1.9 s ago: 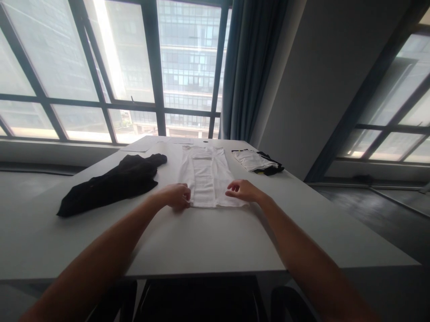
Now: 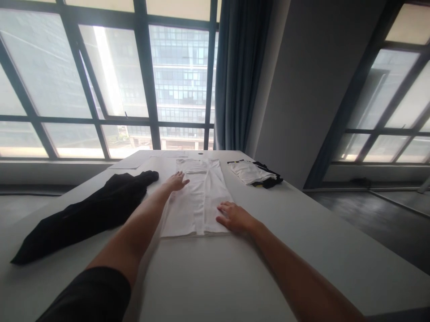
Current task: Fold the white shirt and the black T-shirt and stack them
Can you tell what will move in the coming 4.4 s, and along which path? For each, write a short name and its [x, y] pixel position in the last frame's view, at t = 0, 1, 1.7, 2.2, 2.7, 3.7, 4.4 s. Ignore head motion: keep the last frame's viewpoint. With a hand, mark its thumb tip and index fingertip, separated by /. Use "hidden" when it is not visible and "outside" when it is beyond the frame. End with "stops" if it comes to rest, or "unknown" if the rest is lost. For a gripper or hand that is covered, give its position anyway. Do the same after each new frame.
right hand: [217, 219]/[216, 209] [219, 181]/[222, 175] [227, 188]/[226, 188] [223, 191]/[225, 193] [226, 190]/[228, 191] [225, 191]/[226, 191] [223, 185]/[224, 181]

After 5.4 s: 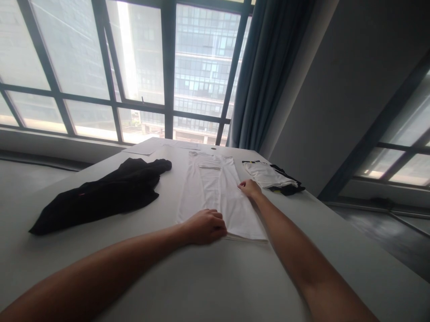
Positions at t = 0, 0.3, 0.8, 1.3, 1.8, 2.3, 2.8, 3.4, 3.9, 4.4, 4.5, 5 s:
white shirt: [215, 192] [216, 192] [216, 192] [216, 192] [216, 191] [216, 193] [217, 194] [216, 193] [220, 200] [214, 197] stops
left hand: [227, 234]/[224, 236] [226, 233]/[224, 235] [227, 235]/[225, 236] [227, 236]/[226, 237] [227, 238]/[228, 233] [197, 220]/[201, 206] [185, 218]/[192, 212] [186, 214]/[194, 209] [190, 198]/[187, 202] [186, 200]/[187, 196] [186, 194]/[189, 190] [185, 201]/[188, 193]
right hand: [238, 187]/[240, 187] [239, 188]/[240, 187] [239, 185]/[239, 180] [229, 187]/[230, 181] [230, 188]/[232, 182] [240, 202]/[239, 193] [250, 219]/[241, 205] [247, 213]/[240, 208] [252, 204]/[248, 203] [243, 204]/[241, 198] [245, 198]/[242, 196] [244, 204]/[241, 198]

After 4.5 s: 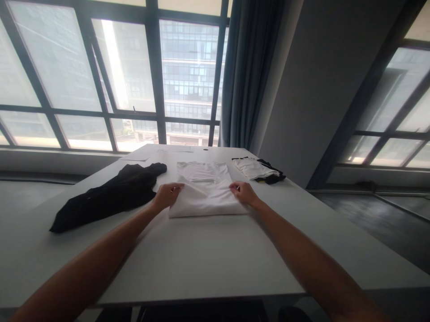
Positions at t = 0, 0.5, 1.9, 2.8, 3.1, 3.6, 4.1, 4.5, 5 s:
white shirt: [206, 191] [206, 189] [206, 188] [205, 189] [205, 189] [205, 189] [206, 188] [207, 188] [209, 182]
left hand: [180, 189]/[183, 186] [180, 196]/[183, 189] [186, 198]/[182, 188] [196, 205]/[198, 196] [186, 197]/[182, 188] [188, 189]/[185, 182] [171, 200]/[179, 190] [179, 201]/[183, 195] [180, 184]/[176, 190]
right hand: [232, 188]/[229, 187] [232, 194]/[230, 189] [231, 193]/[231, 184] [215, 199]/[216, 190] [226, 192]/[229, 186] [228, 189]/[228, 185] [240, 196]/[236, 187] [241, 200]/[232, 193] [238, 184]/[237, 183]

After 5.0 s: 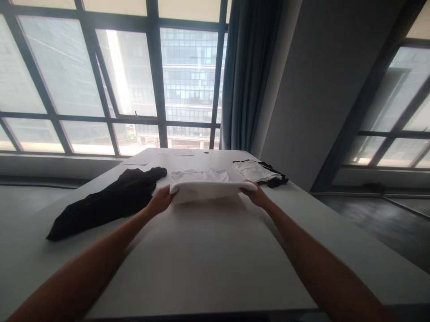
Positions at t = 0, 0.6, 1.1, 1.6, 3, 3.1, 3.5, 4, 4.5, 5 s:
white shirt: [208, 187] [202, 202] [201, 198] [200, 199] [200, 203] [200, 203] [200, 203] [201, 202] [251, 205] [283, 204]
left hand: [179, 190]/[175, 196] [178, 202]/[172, 190] [175, 195]/[178, 190] [173, 198]/[175, 195] [197, 190]/[195, 185] [192, 189]/[189, 184] [179, 186]/[172, 182] [176, 197]/[167, 190] [176, 197]/[171, 191] [177, 199]/[175, 194]
right hand: [239, 189]/[238, 187] [231, 197]/[232, 189] [232, 192]/[227, 188] [232, 195]/[228, 193] [197, 188]/[197, 184] [199, 187]/[202, 182] [223, 185]/[228, 181] [227, 192]/[233, 187] [277, 194]/[280, 189] [232, 203]/[237, 194]

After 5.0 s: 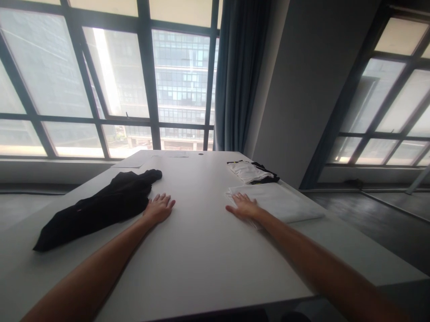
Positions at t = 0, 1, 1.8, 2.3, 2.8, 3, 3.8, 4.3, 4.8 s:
white shirt: [275, 202] [284, 201] stops
black T-shirt with pink lettering: [101, 206] [101, 206] [101, 206] [102, 208] [143, 200] [139, 203] [174, 193] [172, 195] [176, 189]
left hand: [173, 201]/[170, 197] [173, 202]/[172, 198] [176, 206]/[174, 199] [131, 194]/[124, 189] [200, 202]/[201, 203] [174, 186]/[175, 191] [166, 203]/[166, 191] [150, 192]/[153, 189] [142, 199]/[145, 196]
right hand: [227, 204]/[232, 194] [254, 189]/[257, 186] [245, 194]/[243, 188] [242, 196]/[243, 188] [194, 217]/[188, 205] [186, 202]/[188, 204] [232, 166]/[232, 177] [213, 200]/[211, 195] [230, 170]/[228, 169]

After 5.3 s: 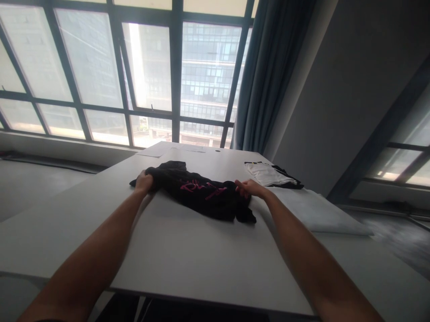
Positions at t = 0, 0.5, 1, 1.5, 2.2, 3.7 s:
black T-shirt with pink lettering: [195, 191] [201, 189] [192, 193] [203, 195] [208, 212] [198, 198]
left hand: [154, 174]/[154, 171] [137, 164]/[138, 159] [153, 179]/[151, 175] [142, 177]/[138, 167] [176, 200]/[175, 202] [165, 140]/[165, 141]
right hand: [233, 184]/[236, 191] [251, 177]/[250, 176] [237, 192]/[235, 186] [244, 196]/[244, 199] [224, 207]/[224, 208] [242, 175]/[251, 181]

